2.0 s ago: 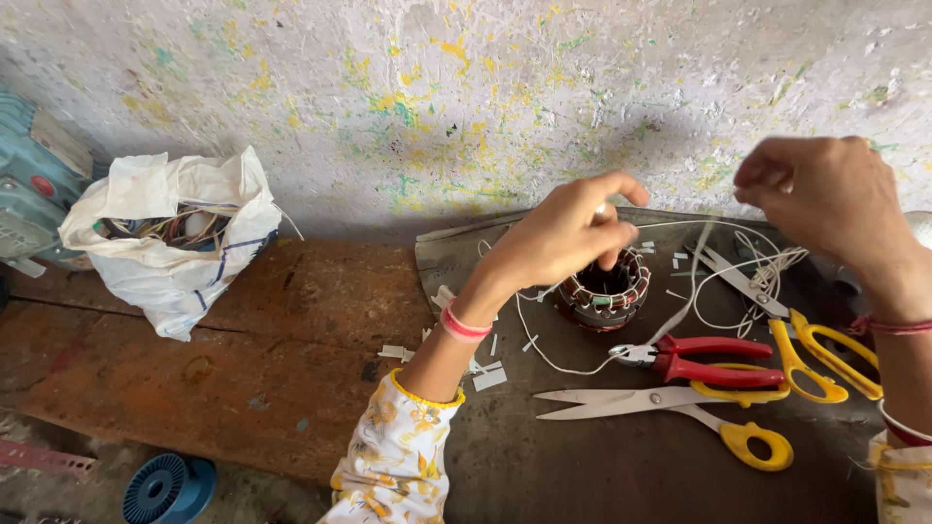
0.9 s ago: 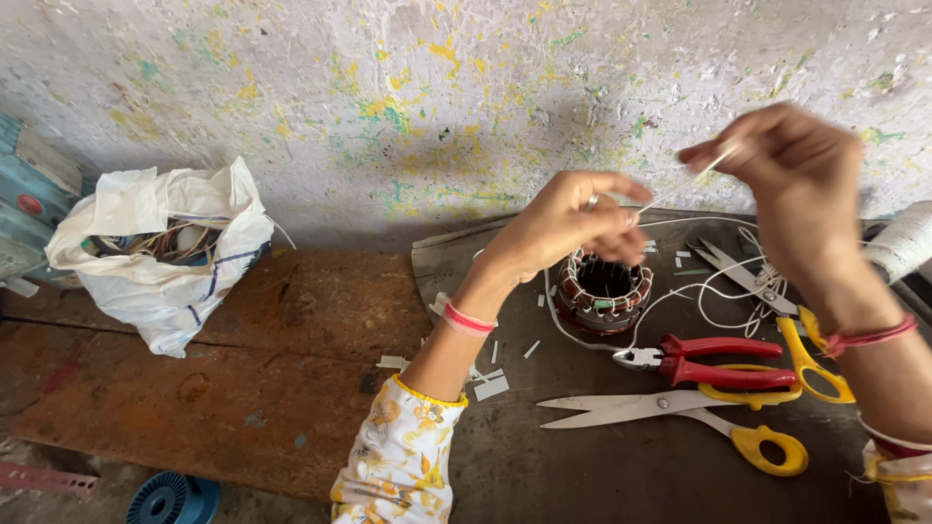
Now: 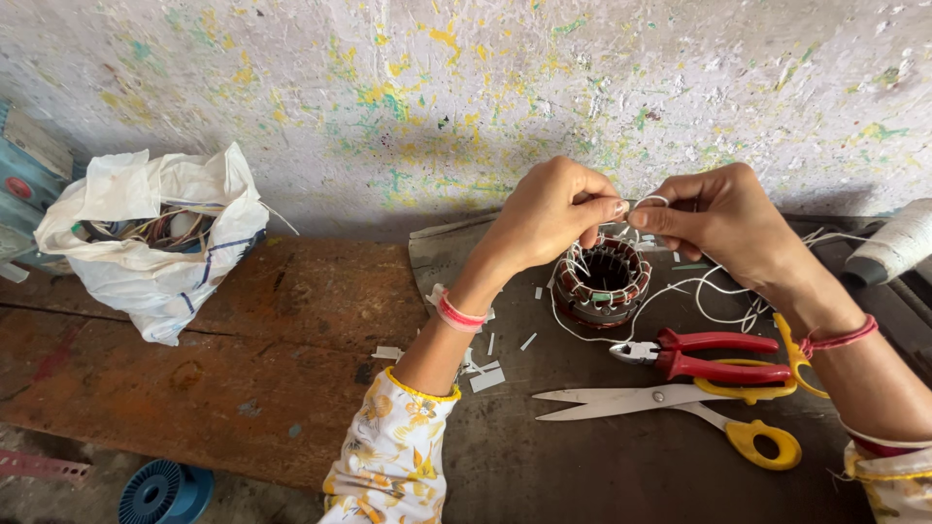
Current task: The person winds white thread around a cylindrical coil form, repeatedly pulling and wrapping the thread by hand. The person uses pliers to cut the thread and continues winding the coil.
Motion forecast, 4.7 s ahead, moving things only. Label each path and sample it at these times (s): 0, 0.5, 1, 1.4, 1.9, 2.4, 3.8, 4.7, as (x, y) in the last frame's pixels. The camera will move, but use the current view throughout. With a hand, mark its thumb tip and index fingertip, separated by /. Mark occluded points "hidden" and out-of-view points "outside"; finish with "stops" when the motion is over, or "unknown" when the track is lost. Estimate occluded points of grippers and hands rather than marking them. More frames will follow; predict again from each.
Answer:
white thread: (641, 204) (616, 237) (636, 193) (624, 243) (663, 207) (637, 226) (630, 294) (653, 286)
left hand: (620, 205)/(616, 220) (575, 204)/(569, 214) (574, 198)/(570, 209) (617, 228)/(613, 236) (566, 201)/(561, 212) (606, 228)/(601, 237) (612, 289)/(606, 288) (596, 255)/(597, 258)
right hand: (638, 220)/(635, 227) (697, 202)/(709, 182) (761, 184)/(780, 179) (637, 252)/(631, 232) (757, 208)/(776, 194) (666, 231)/(662, 223) (622, 308)/(618, 287) (628, 340)/(634, 342)

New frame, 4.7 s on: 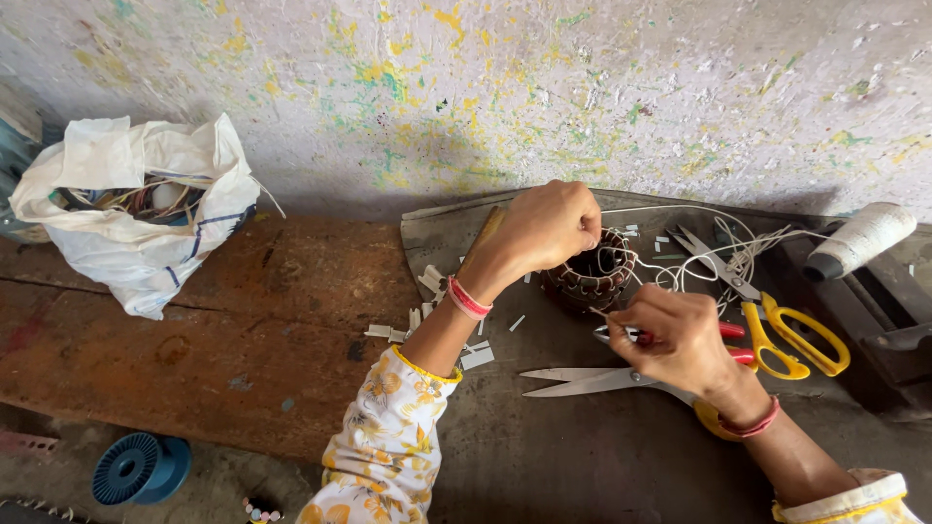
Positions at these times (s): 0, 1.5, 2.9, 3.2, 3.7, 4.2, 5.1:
white thread: (641, 269) (654, 268) (647, 267) (629, 291) (614, 300) (607, 293) (591, 258)
left hand: (587, 239)/(588, 242) (584, 261)/(598, 260) (577, 277)/(577, 265) (598, 244)/(585, 245) (610, 255)/(605, 256) (595, 261)/(599, 262) (587, 250)/(591, 252)
right hand: (617, 321)/(622, 322) (598, 310)/(605, 304) (621, 308)/(621, 297) (661, 281)/(664, 273) (634, 298)/(654, 285) (613, 307)/(622, 300) (601, 268)/(582, 261)

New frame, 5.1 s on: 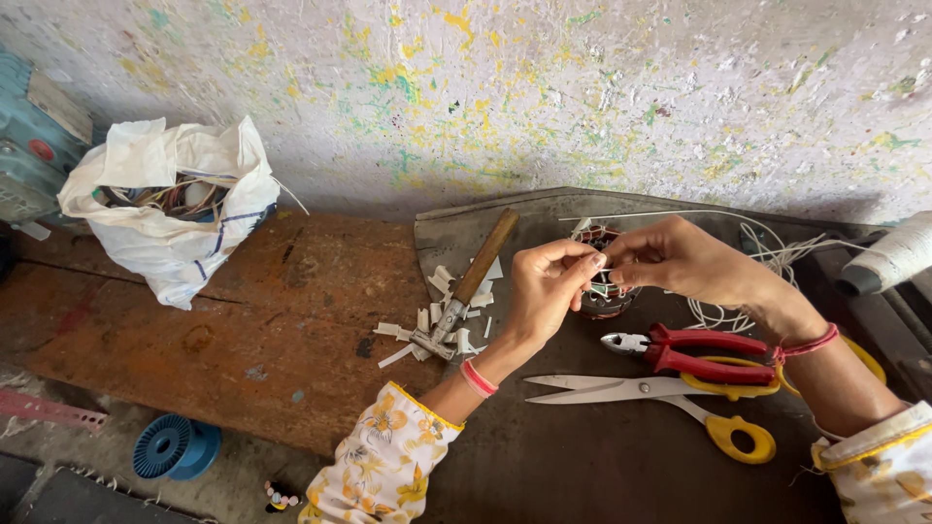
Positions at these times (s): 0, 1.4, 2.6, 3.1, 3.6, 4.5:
white thread: (603, 266) (598, 272) (608, 261) (597, 277) (611, 302) (609, 290)
left hand: (599, 258)/(604, 260) (596, 266)/(605, 252) (608, 331)/(592, 336) (589, 274)/(580, 259) (624, 267)/(591, 277) (614, 263)/(616, 263)
right hand: (613, 277)/(594, 269) (612, 262)/(606, 254) (622, 230)/(624, 229) (612, 230)/(620, 223) (646, 310)/(635, 305) (626, 335)/(607, 323)

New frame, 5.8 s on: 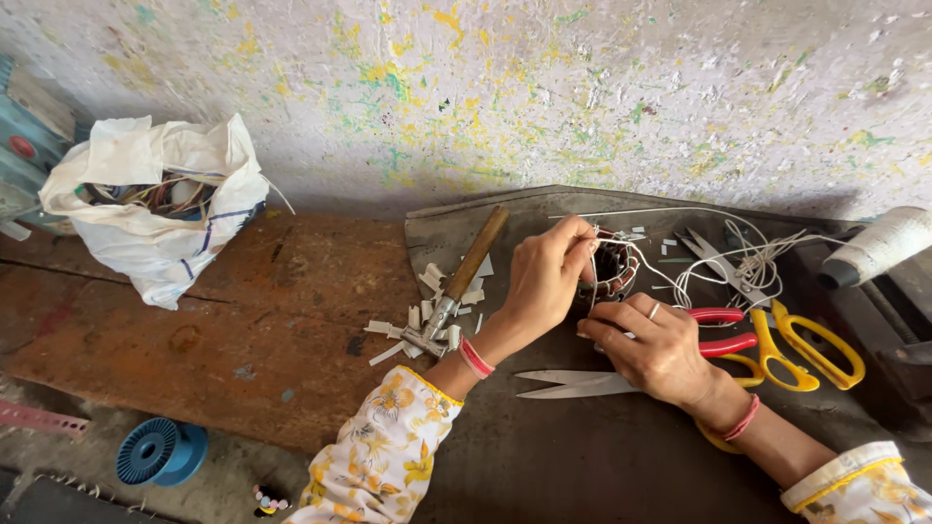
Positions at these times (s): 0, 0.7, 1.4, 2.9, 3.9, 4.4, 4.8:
white thread: (619, 247) (607, 248) (600, 274) (585, 259) (583, 264) (585, 258) (583, 268)
left hand: (592, 239)/(589, 241) (594, 249)/(592, 247) (593, 281)/(577, 249) (587, 270)/(585, 271) (589, 268)/(576, 273) (581, 269)/(574, 268) (579, 271)/(571, 275)
right hand: (605, 337)/(583, 322) (600, 274)/(601, 263) (607, 273)/(608, 264) (601, 258)/(594, 247) (594, 279)/(590, 259) (598, 276)/(592, 260) (596, 281)/(599, 263)

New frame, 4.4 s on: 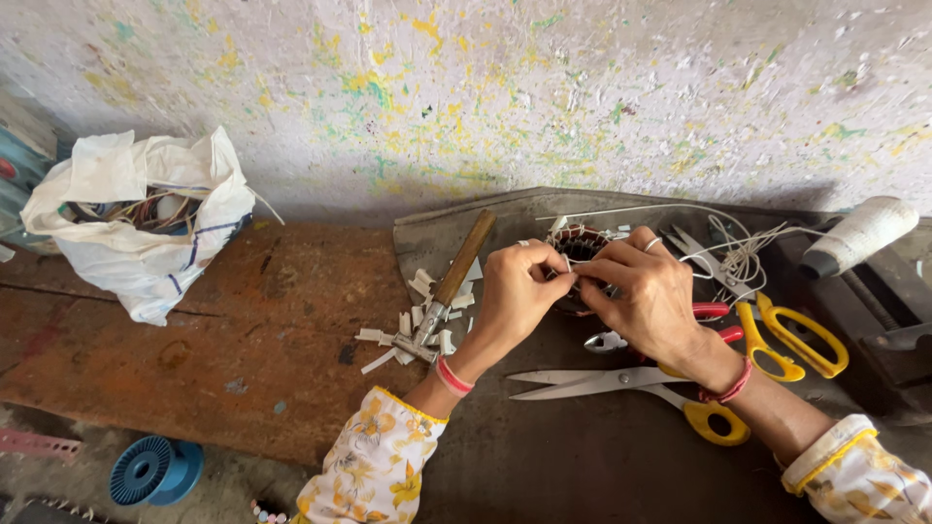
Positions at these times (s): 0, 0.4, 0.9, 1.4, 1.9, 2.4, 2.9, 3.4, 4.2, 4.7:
white thread: (574, 263) (572, 274) (571, 270) (580, 283) (575, 262) (585, 245) (594, 269) (600, 264) (636, 351) (672, 295)
left hand: (570, 275)/(563, 274) (569, 277)/(560, 281) (566, 274)/(570, 272) (568, 269)/(561, 276) (559, 256)/(551, 259) (564, 250)/(569, 263) (580, 269)/(578, 269) (584, 271)/(581, 272) (585, 279)/(596, 266) (578, 267)/(587, 255)
right hand: (587, 281)/(581, 266) (585, 286)/(587, 268) (589, 297)/(581, 285) (599, 295)/(597, 284) (602, 301)/(600, 293) (609, 274)/(604, 274) (600, 290)/(601, 294) (624, 272)/(617, 256) (689, 261)/(674, 258) (679, 263)/(678, 252)

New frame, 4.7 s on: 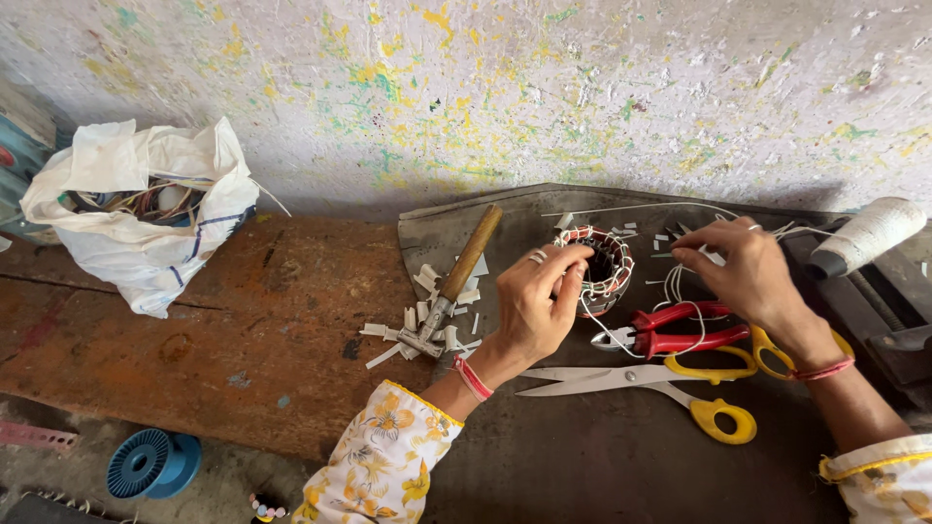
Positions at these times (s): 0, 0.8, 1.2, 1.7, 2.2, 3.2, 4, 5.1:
white thread: (673, 288) (672, 277) (670, 263) (672, 237) (673, 227) (705, 196) (661, 252) (700, 243)
left hand: (579, 261)/(589, 249) (594, 269)/(565, 204) (594, 279)/(591, 229) (660, 214)/(673, 156) (631, 250)/(661, 227) (615, 193)/(622, 206) (655, 244)/(680, 221) (678, 248)/(677, 266)
right hand: (680, 256)/(679, 245) (684, 251)/(686, 245) (698, 223)/(695, 211) (694, 226)/(688, 215) (715, 220)/(721, 206) (793, 195)/(779, 193) (669, 254)/(672, 241) (773, 211)/(740, 215)

